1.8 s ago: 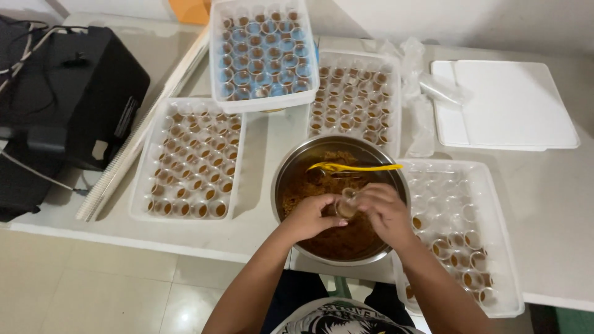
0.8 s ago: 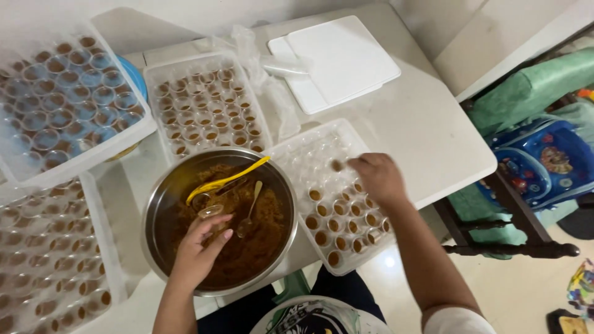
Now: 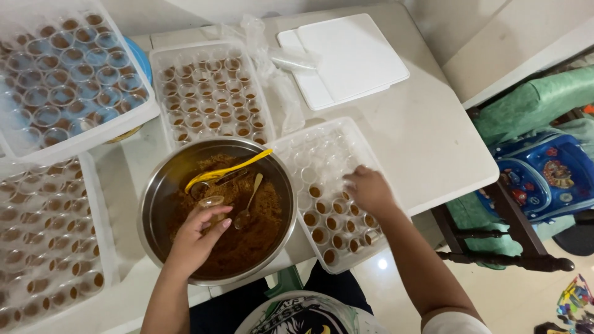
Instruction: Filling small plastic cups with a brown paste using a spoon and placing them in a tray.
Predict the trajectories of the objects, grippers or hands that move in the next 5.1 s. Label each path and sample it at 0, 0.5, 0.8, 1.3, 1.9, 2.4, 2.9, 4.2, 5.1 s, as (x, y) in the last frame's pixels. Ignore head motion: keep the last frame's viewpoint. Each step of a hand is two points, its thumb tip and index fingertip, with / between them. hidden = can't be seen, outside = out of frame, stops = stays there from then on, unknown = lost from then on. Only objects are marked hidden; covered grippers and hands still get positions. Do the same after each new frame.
small metal spoon: (249, 202) (249, 202) (249, 202) (250, 206) (248, 200) (245, 193) (201, 198) (221, 186) (233, 189)
narrow clear pressing cup: (212, 204) (213, 204) (214, 200) (181, 200) (181, 195) (181, 198) (190, 199) (192, 194) (227, 203)
small clear plastic cup: hidden (338, 193) (273, 192) (201, 205) (202, 200) (206, 203) (209, 202) (213, 203) (237, 212)
left hand: (228, 222)/(230, 208) (231, 222)/(233, 209) (243, 231)/(235, 201) (217, 211)/(204, 198) (219, 211)/(207, 196) (217, 213)/(203, 192) (222, 214)/(211, 195) (226, 214)/(214, 193) (232, 221)/(242, 209)
right hand: (346, 187)/(345, 180) (338, 200)/(339, 195) (283, 206)/(282, 202) (265, 187)/(268, 182) (246, 224)/(246, 222) (270, 181)/(270, 179) (240, 192)/(225, 187) (254, 185)/(253, 179) (237, 237)/(229, 209)

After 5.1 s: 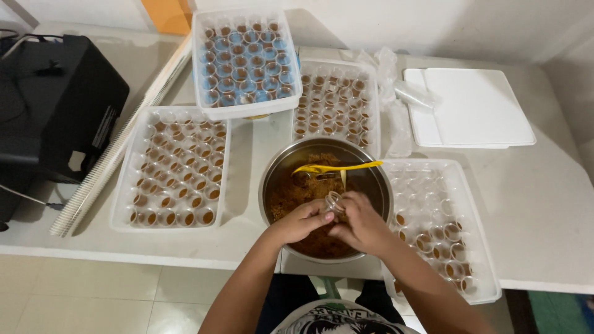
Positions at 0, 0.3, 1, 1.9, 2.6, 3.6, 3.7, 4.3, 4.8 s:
small metal spoon: (343, 180) (343, 180) (343, 180) (343, 180) (343, 180) (343, 180) (343, 180) (345, 201) (345, 213)
narrow clear pressing cup: (333, 199) (329, 205) (328, 204) (334, 194) (308, 185) (309, 187) (308, 187) (316, 183) (301, 174)
small clear plastic cup: (339, 210) (329, 215) (326, 214) (329, 217) (426, 223) hidden hidden hidden hidden
small clear plastic cup: hidden hidden hidden hidden hidden (394, 222) (396, 220) (325, 205) (313, 189)
left hand: (333, 216)/(340, 210) (338, 227)/(331, 188) (333, 221)/(329, 194) (333, 232)/(336, 211) (320, 208)/(320, 193) (321, 209)/(322, 196) (322, 209)/(322, 195) (330, 220)/(329, 193) (321, 202)/(315, 184)
right hand: (331, 231)/(336, 204) (330, 228)/(339, 210) (328, 225)/(332, 205) (348, 202)/(339, 196) (431, 230)/(428, 222) (391, 221)/(392, 220) (394, 220)/(395, 219) (326, 200)/(327, 195) (353, 198)/(354, 194)

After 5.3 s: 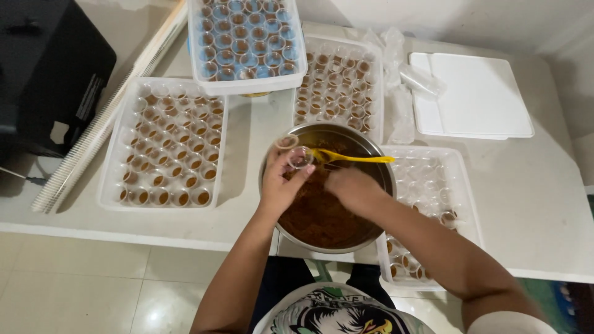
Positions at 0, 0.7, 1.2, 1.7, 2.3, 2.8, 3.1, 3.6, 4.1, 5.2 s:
small metal spoon: (339, 190) (331, 182) (350, 173) (330, 166) (348, 172) (361, 175) stops
narrow clear pressing cup: (287, 144) (289, 142) (289, 144) (304, 155) (329, 176) (329, 187) (330, 185) (331, 185) (325, 175) (307, 166)
small clear plastic cup: (300, 159) (305, 159) (307, 161) (316, 170) (330, 193) (335, 198) (330, 195) (329, 195) (317, 185) (409, 186)
left hand: (313, 169)/(307, 152) (316, 169)/(309, 152) (317, 171)/(308, 152) (324, 185)/(318, 163) (330, 211)/(338, 191) (332, 202)/(335, 191) (332, 205)/(331, 175) (332, 201)/(331, 176) (328, 194)/(329, 174) (311, 184)/(316, 178)
right hand: (337, 192)/(332, 190) (347, 183)/(345, 179) (368, 171)/(364, 169) (352, 181)/(340, 169) (349, 184)/(336, 166) (325, 215)/(331, 187) (329, 206)/(333, 178) (328, 205)/(334, 179) (331, 194)/(330, 186) (418, 199)/(418, 192)

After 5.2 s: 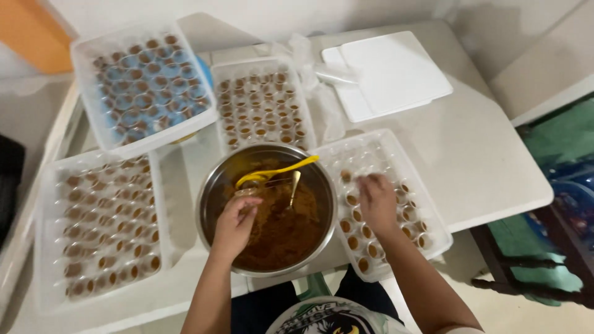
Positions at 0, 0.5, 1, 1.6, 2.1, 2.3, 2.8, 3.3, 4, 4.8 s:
small metal spoon: (293, 192) (293, 192) (293, 192) (293, 192) (297, 205) (287, 210) (294, 188) (262, 186) (292, 189) (292, 189)
narrow clear pressing cup: (246, 195) (248, 194) (246, 195) (257, 191) (223, 186) (225, 186) (229, 185) (240, 186) (269, 195) (271, 205)
small clear plastic cup: hidden hidden (345, 190) (285, 201) (241, 196) (243, 197) (248, 198) (255, 200) (272, 209) (273, 216)
left hand: (256, 210)/(258, 203) (258, 211)/(261, 205) (253, 210)/(257, 206) (277, 221)/(274, 199) (257, 204)/(246, 190) (257, 205)/(246, 190) (259, 205)/(247, 187) (267, 212)/(258, 191) (277, 227)/(279, 211) (274, 225)/(265, 196)
right hand: (361, 185)/(358, 179) (347, 218)/(339, 212) (345, 195)/(345, 190) (298, 205)/(295, 201) (306, 191)/(304, 184) (297, 204)/(298, 203) (309, 183)/(310, 184) (278, 190)/(275, 183) (286, 199)/(281, 199) (276, 227)/(277, 200)

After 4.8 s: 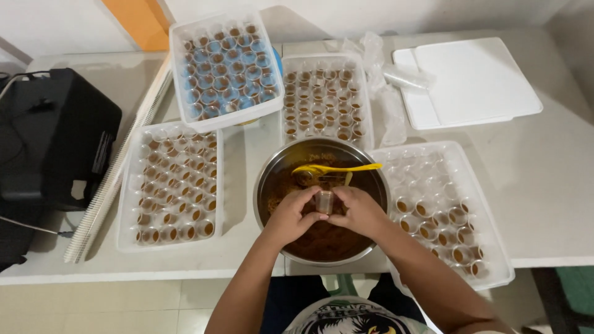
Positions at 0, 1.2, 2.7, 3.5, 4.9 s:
narrow clear pressing cup: (324, 199) (332, 197) (301, 182) (301, 183) (314, 183)
small clear plastic cup: (324, 209) (322, 205) (407, 190) hidden hidden
left hand: (325, 218)/(319, 188) (326, 220)/(325, 202) (309, 201)/(310, 191) (309, 203)/(310, 194) (325, 215)/(324, 192)
right hand: (325, 220)/(330, 195) (344, 199)/(338, 197) (420, 201)/(406, 189) (411, 205)/(402, 196) (364, 191)/(358, 193)

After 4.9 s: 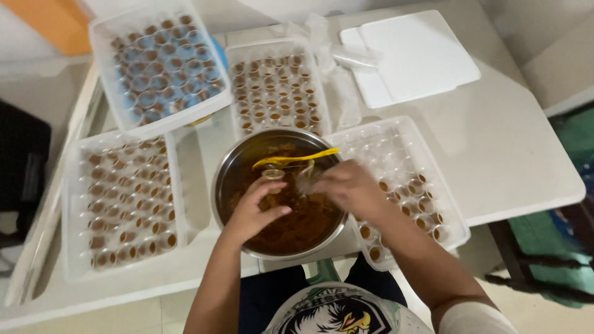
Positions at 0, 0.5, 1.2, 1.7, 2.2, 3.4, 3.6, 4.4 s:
small metal spoon: (309, 170) hidden hidden (300, 183) (289, 203) (278, 175) (273, 177) (292, 168)
narrow clear pressing cup: (273, 176) (250, 168) (245, 165) (239, 166) (241, 166) (255, 167) (255, 168) (280, 184)
small clear plastic cup: (307, 183) (260, 183) (256, 180) (253, 179) (255, 180) (267, 184) (266, 186) (280, 196)
left hand: (288, 207)/(285, 184) (274, 191)/(265, 174) (271, 190)/(263, 173) (269, 186)/(257, 172) (270, 188)/(258, 173) (278, 196)/(266, 175) (279, 198)/(271, 176) (289, 211)/(292, 193)
right hand: (325, 177)/(319, 180) (310, 181)/(312, 171) (304, 189)/(306, 187) (313, 178)/(317, 174) (302, 196)/(304, 194) (292, 176)/(296, 176) (290, 186)/(281, 176) (300, 188)/(285, 180)

